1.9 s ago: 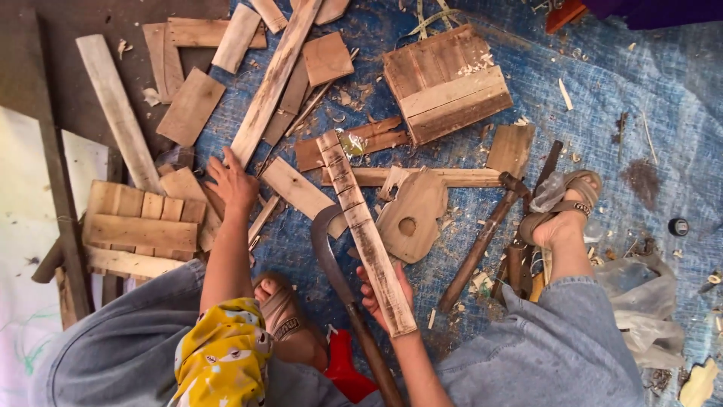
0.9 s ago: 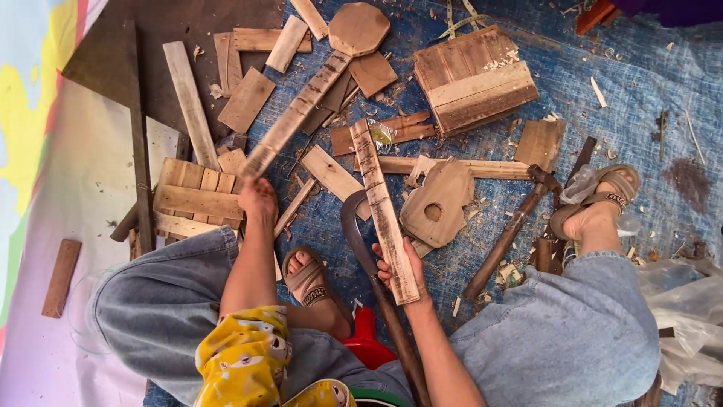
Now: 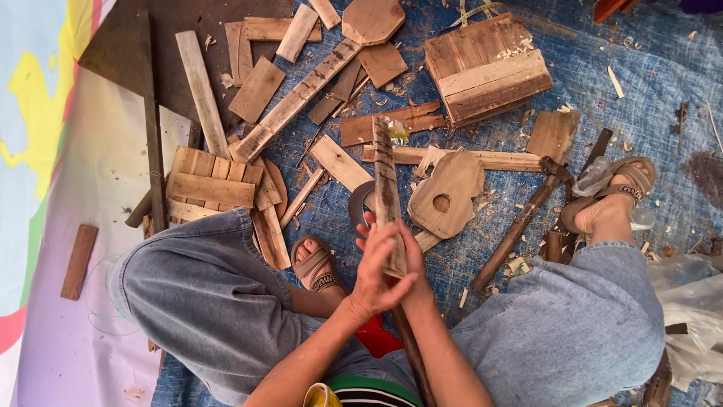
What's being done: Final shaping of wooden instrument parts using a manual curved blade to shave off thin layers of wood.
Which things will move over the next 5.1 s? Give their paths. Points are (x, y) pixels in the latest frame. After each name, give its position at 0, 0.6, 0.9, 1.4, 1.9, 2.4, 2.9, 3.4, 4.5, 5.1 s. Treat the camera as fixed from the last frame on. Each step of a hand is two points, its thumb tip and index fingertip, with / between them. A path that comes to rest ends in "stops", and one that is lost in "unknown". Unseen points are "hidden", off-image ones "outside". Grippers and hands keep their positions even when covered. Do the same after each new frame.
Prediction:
wooden slat with dark fret marks: (387, 198) (313, 168) (298, 168) (335, 160) (325, 157) (312, 155) (302, 152) (291, 154) (285, 156) (283, 156)
curved blade with long wooden handle: (401, 317) (387, 279) (386, 273) (388, 275) (385, 270) (393, 268) (384, 258) (350, 240) (330, 198) (357, 198)
left hand: (417, 270)/(395, 235) (277, 191)/(246, 152) (251, 170)/(235, 129) (306, 138)/(284, 117) (291, 146)/(276, 126) (254, 134)/(259, 133) (244, 134)/(262, 140) (248, 133)/(262, 117) (253, 129)/(213, 98) (240, 134)/(195, 104)
right hand: (403, 217)/(375, 209) (362, 261)/(373, 228) (363, 252)/(373, 227) (368, 254)/(376, 230) (369, 257)/(380, 232) (376, 249)/(378, 236) (368, 244)/(364, 242) (337, 245)/(331, 240) (341, 204)/(347, 198) (363, 204)/(367, 196)

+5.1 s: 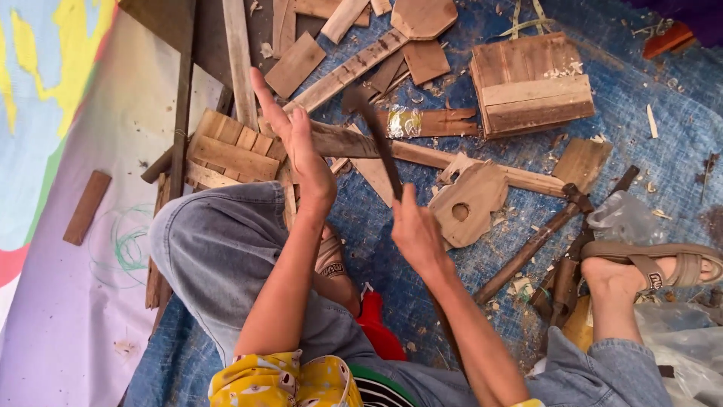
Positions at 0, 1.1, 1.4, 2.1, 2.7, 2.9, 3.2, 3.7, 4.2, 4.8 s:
wooden slat with dark fret marks: (333, 140) (338, 141) (340, 146) (342, 141) (344, 135) (354, 137) (346, 141) (348, 144) (349, 147) (354, 139)
curved blade with long wooden handle: (399, 194) (427, 188) (379, 203) (409, 193) (442, 179) (383, 189) (418, 187) (412, 189) (409, 192) (474, 188)
left hand: (296, 111)/(253, 72) (312, 116)/(256, 75) (317, 119)/(266, 74) (318, 120)/(277, 76) (312, 118)/(271, 78) (317, 122)/(271, 81) (312, 120)/(271, 79) (322, 121)/(279, 80) (324, 119)/(281, 78) (326, 121)/(287, 79)
right hand: (395, 200)/(400, 193) (417, 201)/(423, 188) (381, 209)/(384, 200) (405, 204)/(410, 189) (419, 204)/(422, 193) (392, 205)/(398, 193) (408, 203)/(415, 188) (405, 203)/(413, 189) (404, 201)/(411, 187) (426, 209)/(432, 200)

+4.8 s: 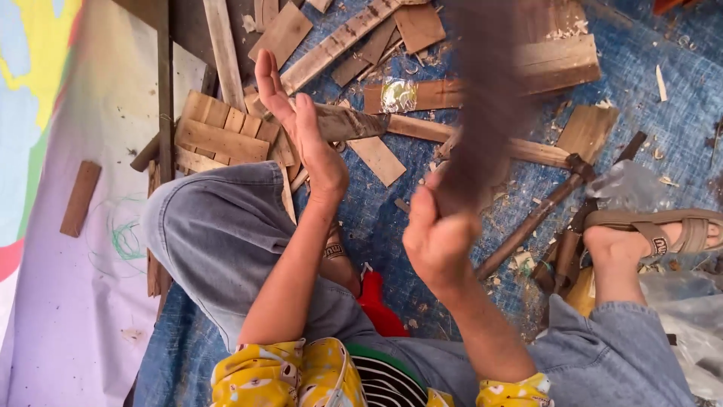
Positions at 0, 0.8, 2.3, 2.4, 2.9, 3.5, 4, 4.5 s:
wooden slat with dark fret marks: (339, 123) (338, 143) (345, 133) (341, 133) (342, 128) (336, 133) (348, 131) (350, 123)
curved blade with long wooden handle: (469, 170) (381, 185) (433, 186) (428, 189) (388, 194) (387, 187) (383, 176) (387, 170)
left hand: (307, 104)/(263, 61) (306, 110)/(261, 68) (235, 114)/(297, 135) (243, 107)/(291, 135) (282, 89)/(287, 85) (314, 103)/(253, 49) (333, 119)/(263, 54) (337, 118)/(279, 55)
right hand: (419, 194)/(424, 184) (384, 189)/(388, 177) (425, 184)/(423, 179) (421, 188)/(419, 180) (384, 198)/(384, 186) (384, 193)/(387, 184) (383, 188)/(386, 178) (389, 188)/(389, 178)

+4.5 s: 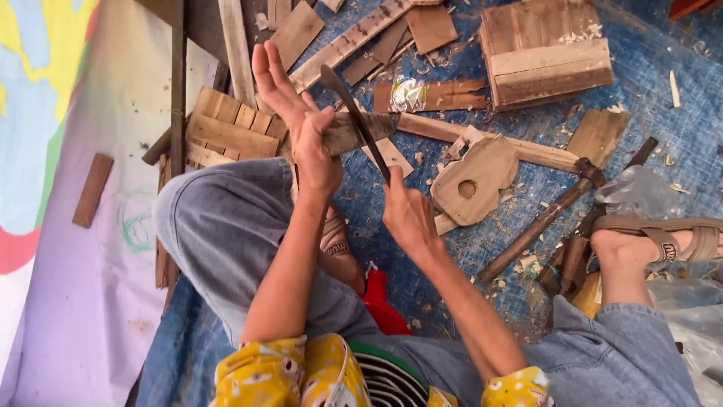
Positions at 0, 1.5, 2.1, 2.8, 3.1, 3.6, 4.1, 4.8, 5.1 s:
wooden slat with dark fret marks: (349, 132) (350, 161) (356, 161) (350, 159) (358, 156) (349, 152) (353, 151) (359, 158) (357, 144)
curved blade with long wooden handle: (386, 179) (399, 192) (390, 193) (406, 184) (413, 187) (422, 192) (436, 188) (410, 194) (420, 192)
left hand: (337, 127)/(283, 69) (324, 150)/(334, 142) (332, 154)/(313, 129) (333, 147)/(330, 138) (336, 152)/(320, 122) (266, 117)/(295, 109) (279, 113)/(319, 119) (274, 110)/(320, 125) (289, 75)/(330, 84)
right hand: (388, 196)/(388, 186) (404, 206)/(405, 196) (395, 200)/(397, 194) (404, 193)/(410, 186) (418, 223)/(420, 199) (415, 195)/(413, 192) (407, 207)/(409, 201) (417, 208)/(421, 192) (415, 198)/(420, 191)

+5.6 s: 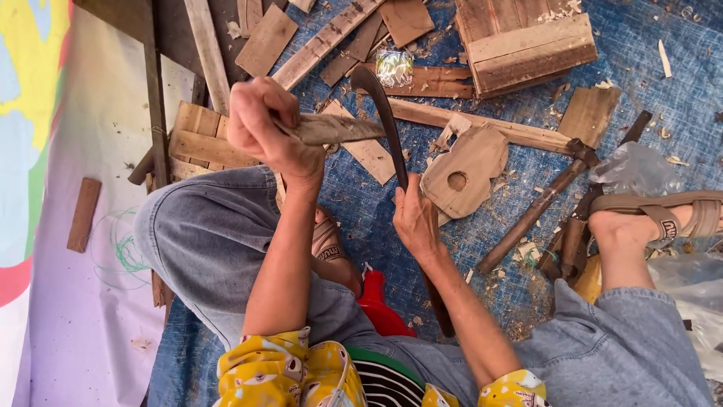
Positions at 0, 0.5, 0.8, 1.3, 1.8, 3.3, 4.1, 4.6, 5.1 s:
wooden slat with dark fret marks: (331, 129) (366, 85) (363, 89) (356, 64) (357, 63) (362, 90) hidden hidden (376, 107)
curved blade with long wooden handle: (403, 183) (406, 162) (412, 153) (401, 149) (398, 149) (396, 153) (397, 163) (410, 147) (471, 143)
left hand: (254, 90)/(283, 117) (363, 9)/(356, 25) (343, 2)/(342, 11) (335, 6)/(336, 12) (332, 16)/(331, 19) (334, 45)/(334, 38) (376, 63)/(382, 54) (376, 64)/(376, 57) (353, 67)/(353, 58)
right hand: (400, 189)/(404, 181) (402, 171)/(408, 166) (408, 158)/(410, 151) (396, 157)/(400, 151) (392, 156)/(398, 147) (397, 163)/(404, 149) (394, 171)/(403, 160) (414, 171)/(412, 154) (432, 164)/(431, 156)

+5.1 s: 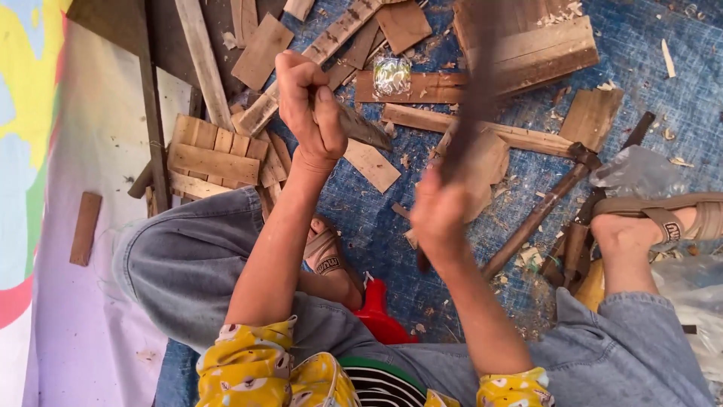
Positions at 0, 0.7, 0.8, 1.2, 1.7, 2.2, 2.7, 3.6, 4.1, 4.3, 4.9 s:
wooden slat with dark fret marks: (355, 124) (358, 126) (360, 132) (369, 130) (333, 124) (345, 127) (354, 132) (360, 121) (368, 128) (367, 121) (374, 125)
curved blade with long wooden handle: (455, 153) (397, 181) (401, 176) (419, 182) (419, 182) (412, 176) (382, 190) (396, 180) (406, 183) (507, 186) (410, 173)
left hand: (329, 87)/(328, 78) (336, 99)/(335, 88) (339, 101)/(340, 91) (355, 103)/(307, 75) (350, 113)/(312, 80) (329, 100)/(311, 73) (298, 103)/(328, 119) (316, 91)/(334, 118) (329, 98)/(341, 125) (324, 90)/(339, 114) (338, 84)/(346, 113)
right hand: (417, 175)/(416, 166) (392, 189)/(399, 181) (398, 178)/(404, 173) (409, 187)/(413, 179) (410, 182)/(409, 179) (406, 187)/(411, 172) (381, 194)/(380, 183) (395, 188)/(396, 178) (405, 188)/(407, 180) (449, 183)/(444, 182) (404, 189)/(410, 182)

